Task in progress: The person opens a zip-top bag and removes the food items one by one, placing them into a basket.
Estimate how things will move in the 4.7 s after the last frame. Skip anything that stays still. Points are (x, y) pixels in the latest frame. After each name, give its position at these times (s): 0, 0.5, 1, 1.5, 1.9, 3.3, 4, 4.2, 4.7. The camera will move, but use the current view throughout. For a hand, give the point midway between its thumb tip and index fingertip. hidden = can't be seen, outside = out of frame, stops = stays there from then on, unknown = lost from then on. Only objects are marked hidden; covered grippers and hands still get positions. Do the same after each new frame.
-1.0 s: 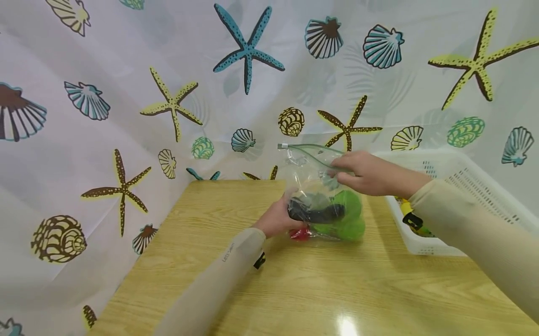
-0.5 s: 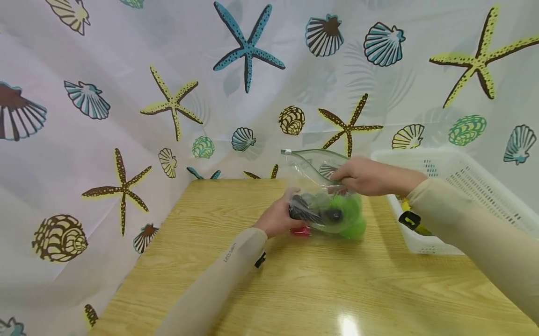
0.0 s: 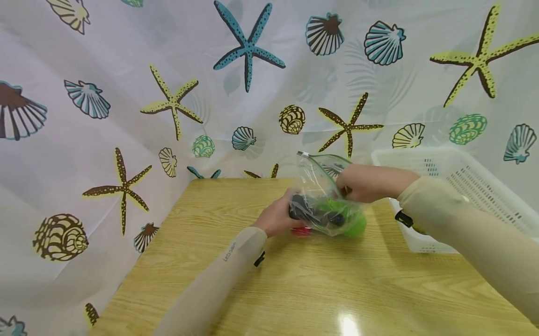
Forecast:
clear zip-top bag: (325, 196) (326, 198) (327, 198) (328, 198) (328, 197) (337, 192) (331, 193) (331, 194) (330, 201)
bumpy green gourd: (339, 207) (333, 202) (332, 201) (331, 200) (335, 193) (459, 227) hidden hidden hidden
right hand: (343, 197) (343, 200) (343, 194) (340, 198) (334, 191) (450, 217) (360, 181) (355, 191) (336, 203)

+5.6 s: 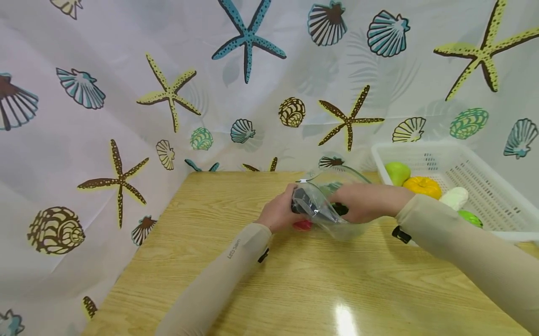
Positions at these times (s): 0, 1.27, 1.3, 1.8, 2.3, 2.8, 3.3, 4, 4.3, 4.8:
clear zip-top bag: (330, 206) (340, 193) (340, 193) (341, 195) (341, 196) (341, 196) (332, 203) (334, 208) stops
long dark eggplant: (324, 207) (403, 140) (407, 138) (453, 162) (444, 183) stops
dark avocado: (301, 199) (301, 199) (301, 199) (301, 199) (301, 199) (301, 199) (301, 199) (309, 206) (306, 206) (315, 204)
left hand: (305, 201) (307, 204) (307, 204) (307, 206) (308, 206) (308, 206) (307, 208) stops
right hand: (335, 216) (416, 129) (422, 125) (454, 158) (450, 174) (396, 168) (336, 196) (324, 200) (324, 201) (318, 201)

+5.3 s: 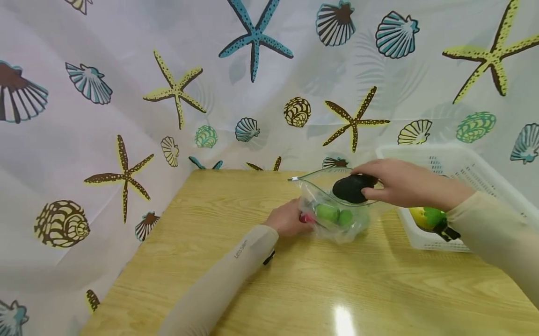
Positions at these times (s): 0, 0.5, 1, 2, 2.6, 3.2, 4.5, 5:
clear zip-top bag: (336, 205) (341, 205) (340, 206) (332, 208) (334, 216) (336, 217) (340, 217) (340, 218)
dark avocado: (353, 189) (429, 184) (431, 219) hidden hidden hidden hidden hidden
bumpy green gourd: (349, 220) (349, 220) (349, 220) (349, 220) (345, 222) (344, 222) (340, 214) (343, 218)
right hand: (354, 183) (424, 179) (425, 211) (343, 195) (341, 214) (341, 213) (344, 215) (349, 217)

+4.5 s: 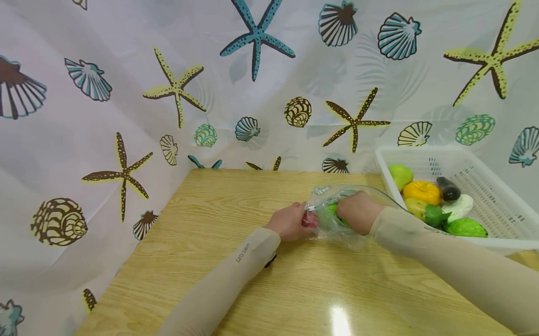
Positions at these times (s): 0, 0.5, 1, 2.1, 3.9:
bumpy green gourd: (340, 215) (343, 219) (344, 225) (345, 226) hidden
right hand: (345, 216) (349, 217) (349, 227) (350, 232) unknown

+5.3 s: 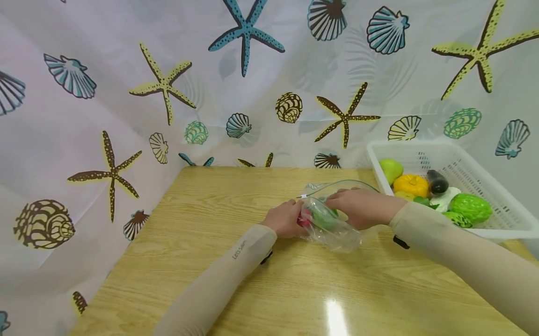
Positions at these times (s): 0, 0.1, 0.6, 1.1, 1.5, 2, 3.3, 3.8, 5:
clear zip-top bag: (333, 219) (333, 219) (336, 216) (334, 217) (335, 214) (341, 211) (341, 211) (334, 214) (328, 223)
round green custard apple: (324, 217) (325, 217) (327, 218) (328, 220) (337, 200) (375, 167) (392, 175) (397, 178) (397, 178)
right hand: (330, 214) (329, 213) (329, 215) (330, 216) (332, 198) (367, 167) (375, 175) (336, 204) (318, 214)

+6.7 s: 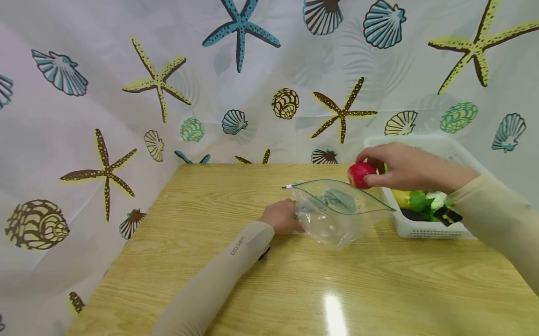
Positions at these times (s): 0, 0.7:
clear zip-top bag: (334, 212) (329, 199)
small red fruit: (362, 175) (430, 187)
right hand: (357, 175) (425, 180)

